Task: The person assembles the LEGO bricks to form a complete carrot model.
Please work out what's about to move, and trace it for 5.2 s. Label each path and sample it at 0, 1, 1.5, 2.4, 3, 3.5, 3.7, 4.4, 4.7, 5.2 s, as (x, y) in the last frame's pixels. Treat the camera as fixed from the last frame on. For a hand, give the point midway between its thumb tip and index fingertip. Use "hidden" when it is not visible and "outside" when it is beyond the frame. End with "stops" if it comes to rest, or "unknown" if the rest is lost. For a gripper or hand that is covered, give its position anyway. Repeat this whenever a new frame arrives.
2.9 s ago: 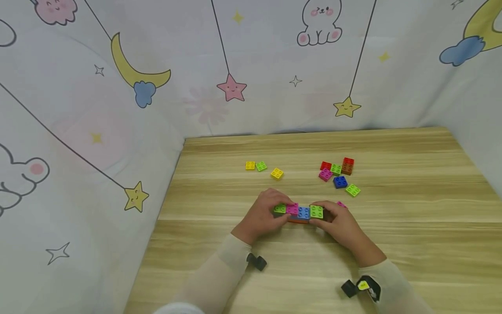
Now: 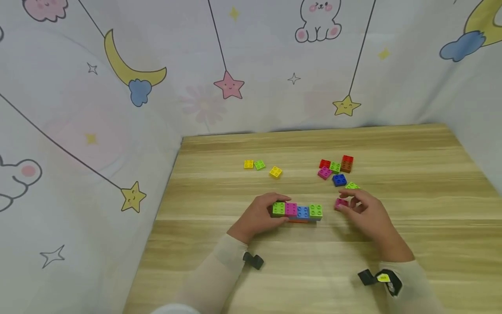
magenta LEGO brick: (341, 203) (339, 198) (317, 205) (308, 211) stops
right hand: (331, 198) (332, 197) (313, 207) (302, 213) (301, 214) (301, 214) (299, 214) (299, 215) (300, 214) (322, 192)

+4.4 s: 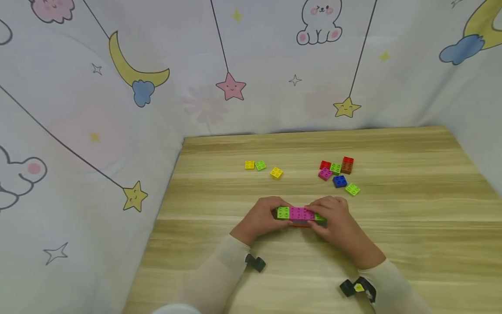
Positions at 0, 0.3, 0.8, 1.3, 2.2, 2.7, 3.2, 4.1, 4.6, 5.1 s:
dark blue LEGO brick: (340, 181) (340, 181) (340, 181) (339, 181) (333, 182) (314, 203) (313, 206) stops
right hand: (300, 215) (301, 214) (323, 193) (332, 180) (328, 183) (312, 204) (308, 208) (308, 211) stops

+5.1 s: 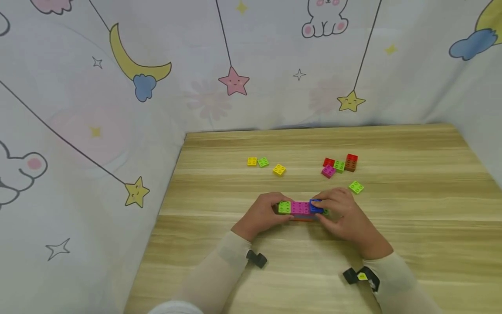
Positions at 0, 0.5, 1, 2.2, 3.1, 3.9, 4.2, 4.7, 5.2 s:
yellow LEGO brick: (279, 170) (279, 170) (279, 170) (277, 167) (302, 203) stops
left hand: (289, 210) (289, 209) (279, 190) (274, 168) (296, 206) stops

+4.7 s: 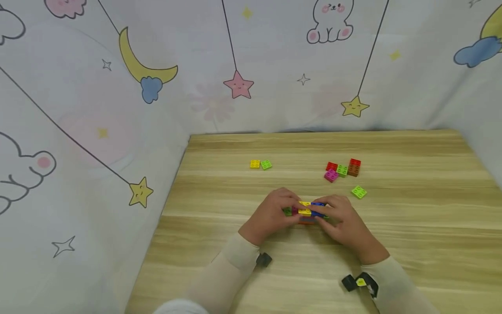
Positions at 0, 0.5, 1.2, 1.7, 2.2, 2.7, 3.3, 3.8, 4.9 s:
multicolored LEGO assembly: (306, 216) (306, 215) (317, 216) (328, 215) (329, 215) (323, 214) (317, 215) stops
dark blue LEGO brick: (318, 209) (318, 208) (332, 212) (344, 211) (345, 211) (339, 209) (331, 209) stops
yellow LEGO brick: (305, 208) (305, 207) (319, 211) (331, 209) (332, 209) (326, 208) (318, 208) stops
magenta LEGO brick: (331, 175) (331, 175) (331, 175) (331, 175) (332, 177) (315, 173) (305, 204) stops
left hand: (298, 213) (298, 210) (303, 179) (324, 175) (328, 176) (309, 172) (298, 205) (298, 209) (299, 212)
right hand: (306, 213) (306, 212) (320, 216) (331, 215) (332, 214) (326, 213) (320, 213) stops

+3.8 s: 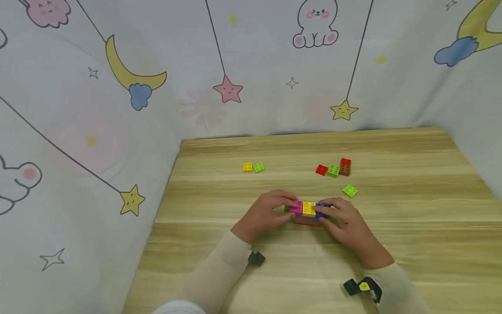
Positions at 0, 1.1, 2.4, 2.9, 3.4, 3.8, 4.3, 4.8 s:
brown LEGO brick: (345, 170) (345, 170) (345, 170) (344, 171) (349, 171) (329, 192) (315, 203) (313, 205)
right hand: (310, 214) (311, 214) (341, 175) (337, 170) (342, 170) (324, 191) (312, 205) (308, 207)

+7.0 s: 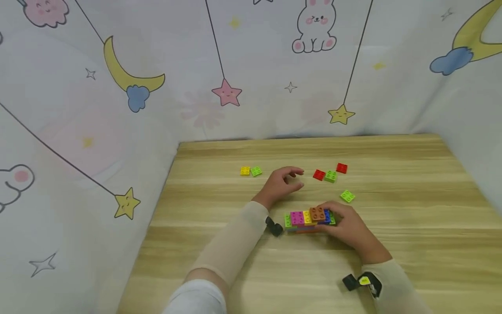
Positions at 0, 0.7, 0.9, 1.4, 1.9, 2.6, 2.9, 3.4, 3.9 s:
multicolored LEGO assembly: (309, 222) (322, 227) (322, 228) (319, 226) (312, 220) (308, 220) stops
dark blue LEGO brick: (327, 216) (343, 222) (342, 223) (339, 221) (330, 217) (325, 217) stops
yellow LEGO brick: (307, 217) (322, 223) (322, 224) (318, 222) (310, 214) (308, 221) stops
magenta LEGO brick: (296, 218) (312, 225) (310, 225) (307, 222) (299, 214) (292, 214) stops
brown LEGO brick: (317, 214) (333, 220) (332, 221) (328, 219) (319, 213) (315, 213) stops
lime green LEGO brick: (331, 176) (331, 176) (332, 178) (316, 173) (299, 191) (302, 210) stops
left hand: (298, 178) (326, 176) (327, 177) (311, 172) (293, 192) (296, 215) stops
right hand: (309, 217) (323, 223) (322, 223) (318, 220) (311, 216) (306, 216) stops

